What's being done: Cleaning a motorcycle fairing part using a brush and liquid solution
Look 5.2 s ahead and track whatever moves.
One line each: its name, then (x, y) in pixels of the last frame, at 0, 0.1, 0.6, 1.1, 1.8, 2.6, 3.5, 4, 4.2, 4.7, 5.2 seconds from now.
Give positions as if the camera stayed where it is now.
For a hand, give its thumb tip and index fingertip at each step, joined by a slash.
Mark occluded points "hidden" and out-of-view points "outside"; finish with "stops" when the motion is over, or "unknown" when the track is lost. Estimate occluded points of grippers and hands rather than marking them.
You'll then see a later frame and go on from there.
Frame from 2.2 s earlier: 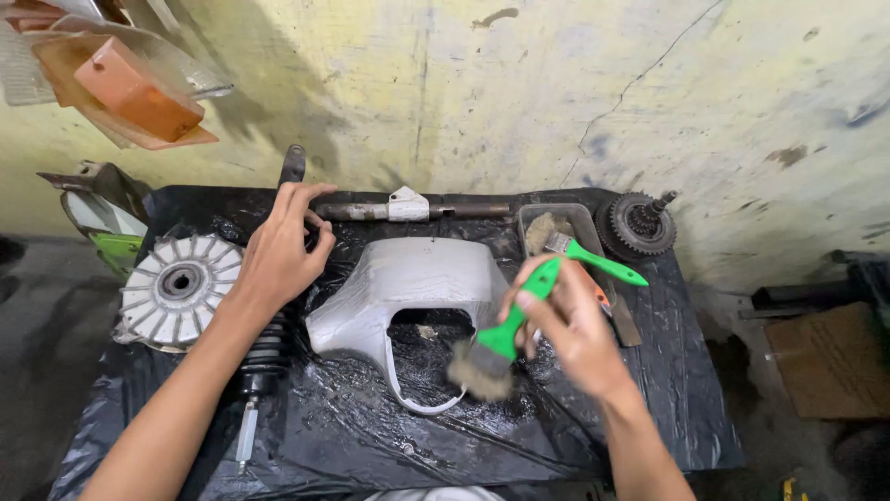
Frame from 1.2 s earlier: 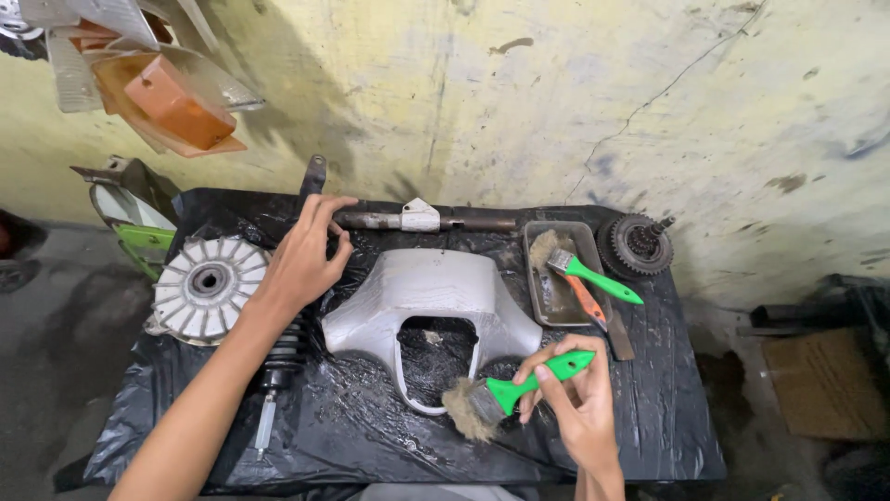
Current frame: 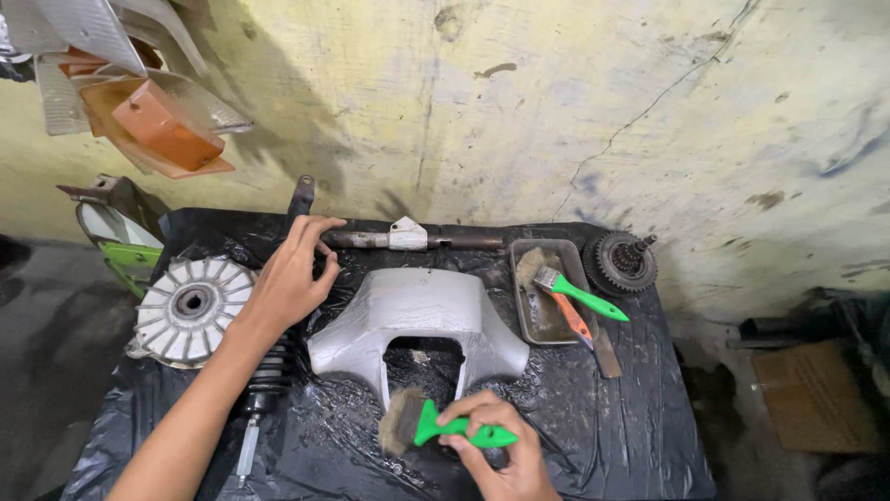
wide green-handled paintbrush: (438, 426) (442, 428) (455, 429) (431, 416) (449, 387) (496, 307) (515, 286) (470, 285) (522, 289) (532, 297) (505, 289)
left hand: (331, 259)/(342, 223) (331, 258)/(343, 224) (332, 257)/(344, 223) (332, 260)/(341, 225) (330, 258)/(342, 224) (336, 265)/(348, 231) (345, 271)/(360, 246) (346, 272)/(362, 253) (349, 276)/(365, 262) (350, 273)/(365, 257) (349, 273)/(363, 254)
right hand: (453, 435)/(467, 438) (460, 439)/(477, 438) (478, 425)/(492, 428) (453, 429)/(468, 435) (479, 404)/(494, 409) (525, 296)/(539, 292) (551, 265)/(563, 264) (500, 280)/(515, 281) (555, 271)/(570, 273) (561, 282)/(579, 281) (532, 275)/(547, 277)

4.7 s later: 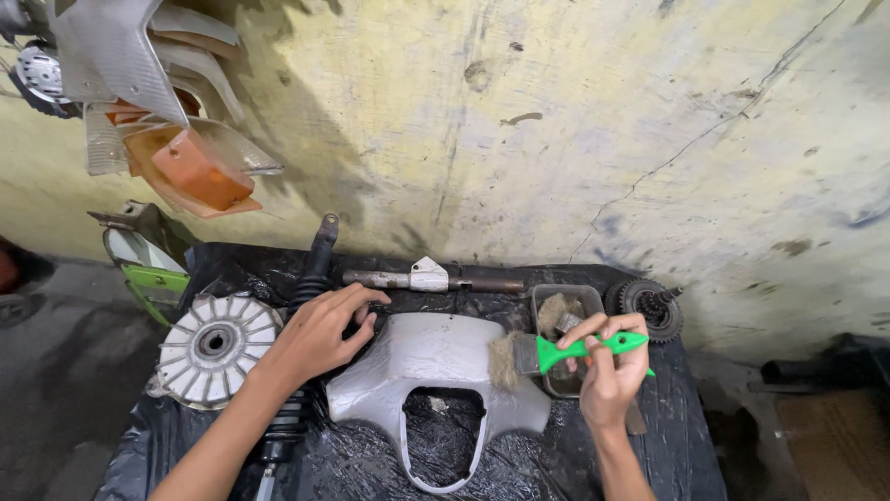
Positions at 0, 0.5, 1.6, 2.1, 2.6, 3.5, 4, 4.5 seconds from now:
wide green-handled paintbrush: (558, 352) (530, 342) (512, 340) (541, 345) (541, 339) (522, 333) (520, 339) (500, 343)
right hand: (588, 337)/(607, 338) (558, 329)/(574, 332) (542, 333)/(559, 333) (571, 326)/(584, 329) (570, 328)/(584, 329) (549, 327)/(563, 328) (550, 334)/(565, 337) (530, 338)/(543, 336)

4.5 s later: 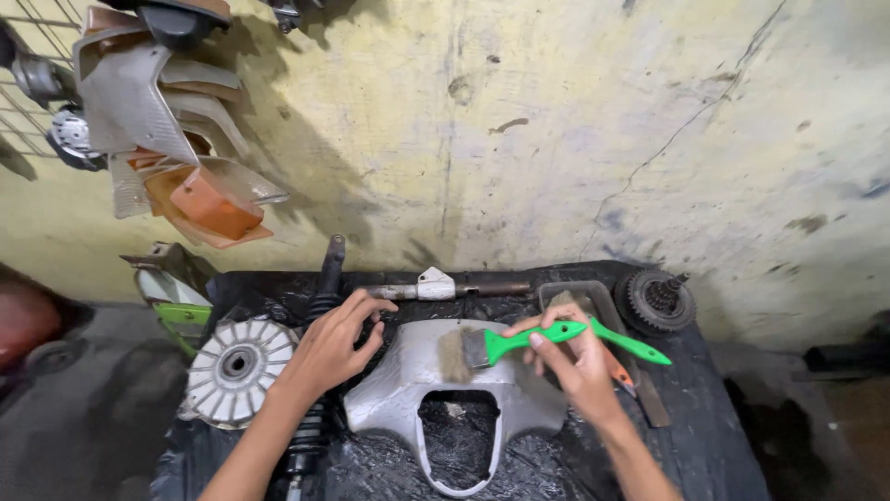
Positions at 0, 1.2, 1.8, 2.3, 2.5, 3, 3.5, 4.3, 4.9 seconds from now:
wide green-handled paintbrush: (505, 344) (540, 343) (494, 345) (529, 348) (524, 338) (544, 352) (549, 392) (554, 323) (579, 347)
right hand: (534, 336)/(547, 333) (569, 324)/(584, 322) (522, 344)/(537, 339) (555, 333)/(568, 328) (552, 326)/(565, 320) (580, 325)/(583, 321) (567, 367)/(564, 353) (588, 315)/(589, 308) (613, 340)/(630, 336)

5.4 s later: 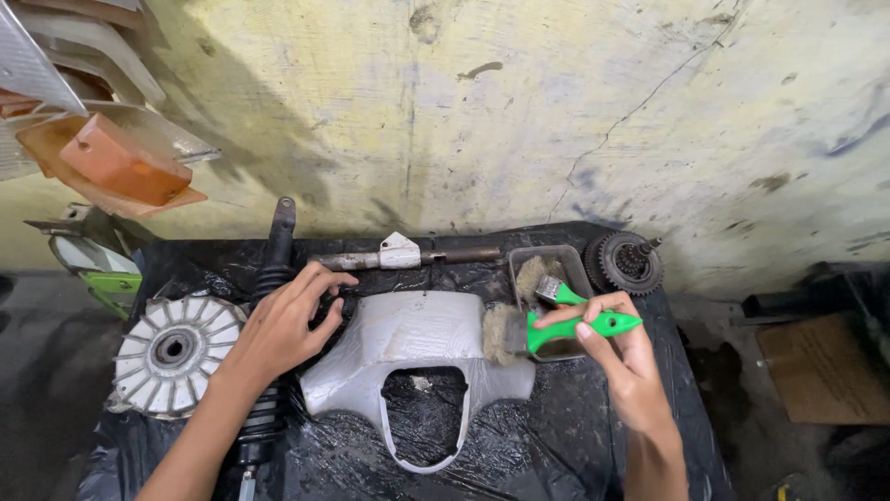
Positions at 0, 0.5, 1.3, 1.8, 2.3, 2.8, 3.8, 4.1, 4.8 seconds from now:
wide green-handled paintbrush: (548, 330) (521, 333) (486, 305) (468, 340) (457, 311) (478, 319) (456, 357) (443, 355) (455, 313)
right hand: (581, 326)/(588, 327) (534, 341)/(531, 323) (521, 292)/(518, 263) (502, 347)/(481, 329) (492, 327)/(471, 308) (507, 328)/(490, 306) (484, 364)/(469, 343) (471, 364)/(454, 345) (479, 335)/(467, 311)

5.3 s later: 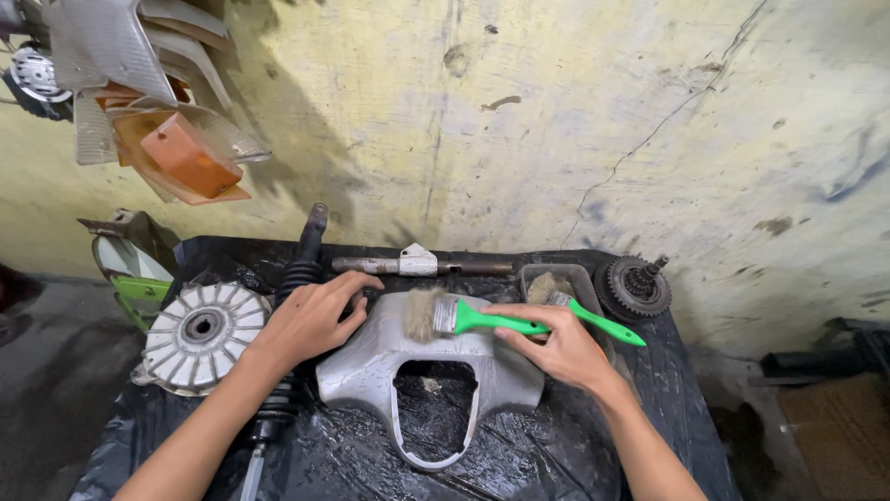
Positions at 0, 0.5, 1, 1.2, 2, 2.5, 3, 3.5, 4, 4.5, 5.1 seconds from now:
wide green-handled paintbrush: (470, 317) (472, 327) (477, 315) (478, 308) (511, 326) (509, 326) (508, 344) (516, 337) (518, 325) (529, 331) (523, 389)
left hand: (363, 300)/(377, 287) (361, 299)/(373, 281) (359, 298)/(374, 281) (360, 298)/(374, 283) (373, 317)/(377, 300) stops
right hand: (498, 333)/(483, 315) (497, 340)/(482, 319) (502, 334)/(487, 314) (504, 326)/(490, 307) (538, 337)/(526, 314) (538, 334)/(523, 314) (538, 347)/(523, 328) (547, 350)/(531, 328) (547, 341)/(533, 318) (557, 354)/(545, 331) (549, 391)/(528, 370)

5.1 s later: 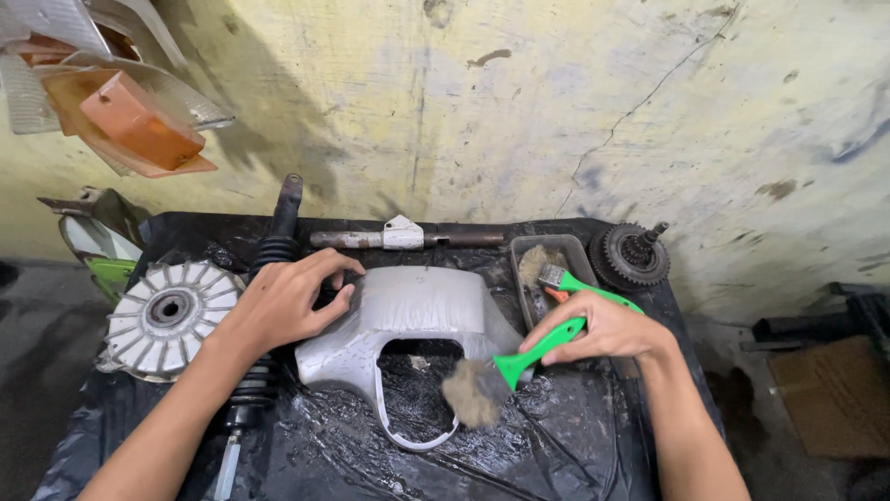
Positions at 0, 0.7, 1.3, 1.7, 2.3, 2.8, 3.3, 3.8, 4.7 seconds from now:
wide green-handled paintbrush: (513, 366) (491, 371) (488, 390) (489, 392) (513, 342) (509, 352) (500, 384) (559, 284) (538, 345)
right hand: (540, 367)/(519, 346) (523, 361)/(495, 351) (524, 381)/(498, 372) (524, 386)/(498, 380) (548, 342)/(520, 332) (545, 352)/(518, 342) (534, 379)/(506, 372) (589, 291)/(569, 279) (568, 365)/(552, 341)

